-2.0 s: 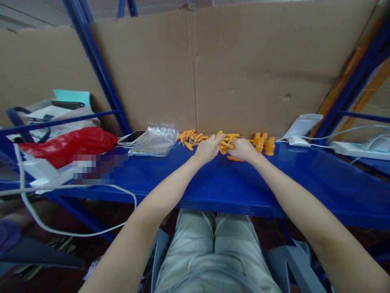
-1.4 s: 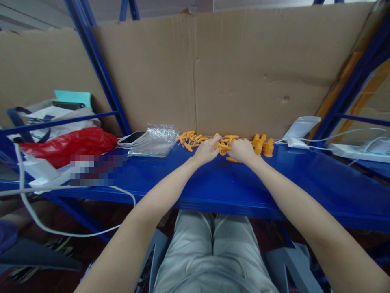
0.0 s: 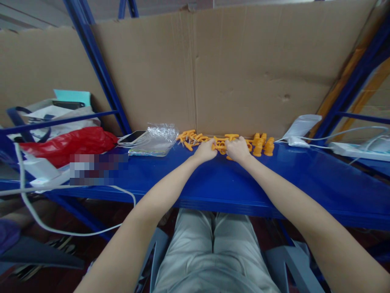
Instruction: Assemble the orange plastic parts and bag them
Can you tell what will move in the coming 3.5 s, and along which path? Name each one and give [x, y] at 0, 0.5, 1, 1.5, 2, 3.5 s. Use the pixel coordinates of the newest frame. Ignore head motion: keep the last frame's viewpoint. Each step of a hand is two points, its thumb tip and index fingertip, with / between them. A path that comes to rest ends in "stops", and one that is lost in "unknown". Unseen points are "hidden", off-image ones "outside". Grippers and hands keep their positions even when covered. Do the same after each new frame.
orange plastic sleeve: [228, 146] [229, 149] [230, 145] [228, 146] [228, 145] [262, 142]
left hand: [213, 151]/[216, 147] [215, 146]/[222, 140] [215, 145]/[220, 140] [217, 148]/[218, 144] stops
right hand: [228, 146]/[227, 146] [225, 149]/[225, 151] [229, 144]/[228, 143] [224, 146]/[226, 143] [223, 146]/[223, 146] [260, 147]/[258, 146]

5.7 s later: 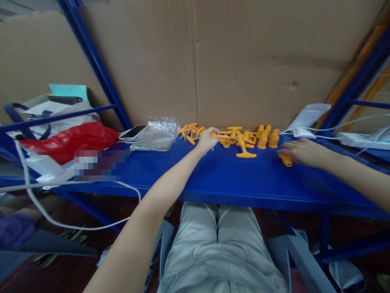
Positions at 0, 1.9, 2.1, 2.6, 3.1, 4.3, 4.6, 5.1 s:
orange T-handle corkscrew: [217, 136] [216, 134] [216, 136] [218, 133] [231, 125] [191, 127] stops
orange plastic sleeve: [286, 159] [271, 144] stops
left hand: [218, 140]/[220, 135] [216, 139]/[219, 132] [216, 140]/[220, 133] [218, 139]/[216, 124] [232, 144]/[231, 149] [201, 134]/[199, 135] [197, 134]/[197, 136] [195, 135]/[195, 137]
right hand: [291, 153]/[279, 154] [252, 136]/[257, 135] [235, 130]/[241, 133] [225, 142]/[227, 143] [224, 132]/[234, 136] [228, 139]/[230, 141] stops

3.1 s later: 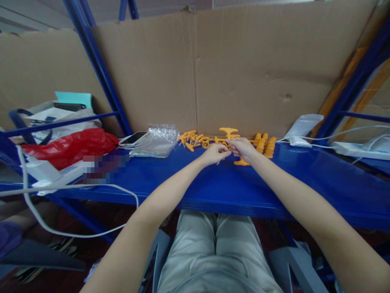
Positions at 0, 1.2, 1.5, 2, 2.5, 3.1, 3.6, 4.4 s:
orange T-handle corkscrew: [229, 133] [191, 135] [190, 135] [190, 136] [191, 135] hidden hidden hidden
orange T-handle corkscrew: hidden hidden hidden hidden hidden [211, 144] [211, 144] [218, 138]
left hand: [230, 152]/[229, 156] [200, 141]/[198, 142] [196, 141]/[196, 143] [194, 142]/[194, 144] [196, 141]/[198, 143] [204, 148]/[208, 141] [208, 150]/[206, 144] [230, 153]/[225, 148]
right hand: [223, 140]/[232, 143] [226, 146]/[228, 149] [226, 147]/[227, 149] [225, 147]/[226, 150] [226, 149]/[225, 152] [224, 151]/[223, 153] [222, 152]/[222, 154] [224, 144]/[220, 146]

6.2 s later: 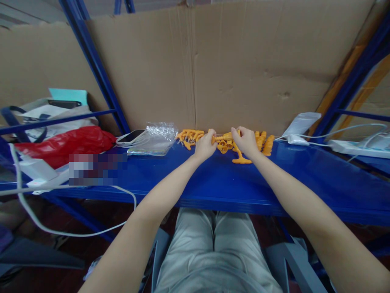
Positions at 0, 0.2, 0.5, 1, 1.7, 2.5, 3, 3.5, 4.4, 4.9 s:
orange T-handle corkscrew: [214, 138] [215, 140] [217, 142] [209, 138] [210, 137] [204, 137] [205, 138] [205, 138] [209, 141] [214, 144]
orange plastic sleeve: [229, 136] [229, 137] [231, 138] [227, 136] [228, 135] [251, 126] [266, 135] [259, 153] stops
left hand: [213, 143]/[216, 138] [215, 144]/[216, 141] [221, 151]/[219, 146] [211, 142]/[211, 138] [212, 140]/[212, 137] [209, 142]/[208, 137] [209, 142]/[208, 138] [209, 142]/[208, 138] [211, 145]/[212, 141] [212, 148]/[216, 145]
right hand: [231, 127]/[237, 137] [229, 130]/[235, 138] [230, 133]/[232, 136] [230, 135]/[227, 133] [233, 139]/[225, 132] [246, 128]/[251, 127] [261, 138]/[264, 135] [253, 153]/[256, 150] [252, 150]/[258, 146] unknown

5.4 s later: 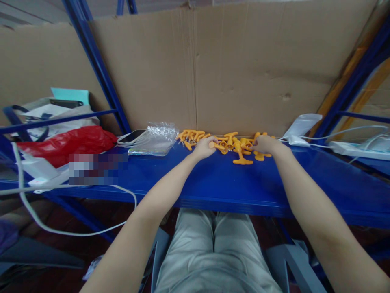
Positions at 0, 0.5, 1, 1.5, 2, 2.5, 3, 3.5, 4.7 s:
orange T-handle corkscrew: [216, 145] [218, 143] [230, 134] [226, 132] [189, 134] [188, 134] [188, 132] [188, 132] hidden
orange plastic sleeve: hidden hidden hidden hidden [224, 148] [224, 148] [224, 148] [224, 150] [230, 139]
left hand: [212, 149]/[218, 145] [218, 148]/[221, 130] [226, 150]/[224, 152] [228, 147]/[225, 148] [195, 141]/[196, 142] [193, 142]/[190, 137] [202, 145]/[200, 137] [214, 154]/[216, 142] [211, 140]/[214, 136]

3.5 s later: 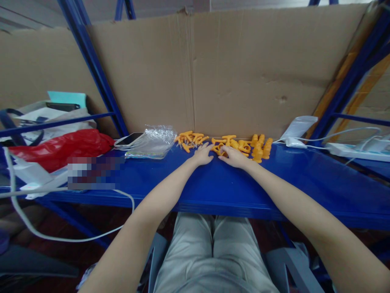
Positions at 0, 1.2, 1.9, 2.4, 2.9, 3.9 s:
orange T-handle corkscrew: [211, 148] [210, 141] [208, 139] [208, 139] [208, 139] [212, 156]
orange plastic sleeve: [222, 152] [227, 142] [226, 138] [225, 138] [227, 138] [242, 132]
left hand: [212, 157]/[214, 145] [209, 143]/[212, 139] [208, 141]/[211, 138] [208, 141]/[211, 138] [207, 142]/[210, 138] [219, 156]/[215, 156]
right hand: [220, 157]/[218, 153] [227, 145]/[223, 139] [228, 141]/[226, 135] [228, 138]/[227, 135] [229, 142]/[226, 136] [245, 134]/[241, 129]

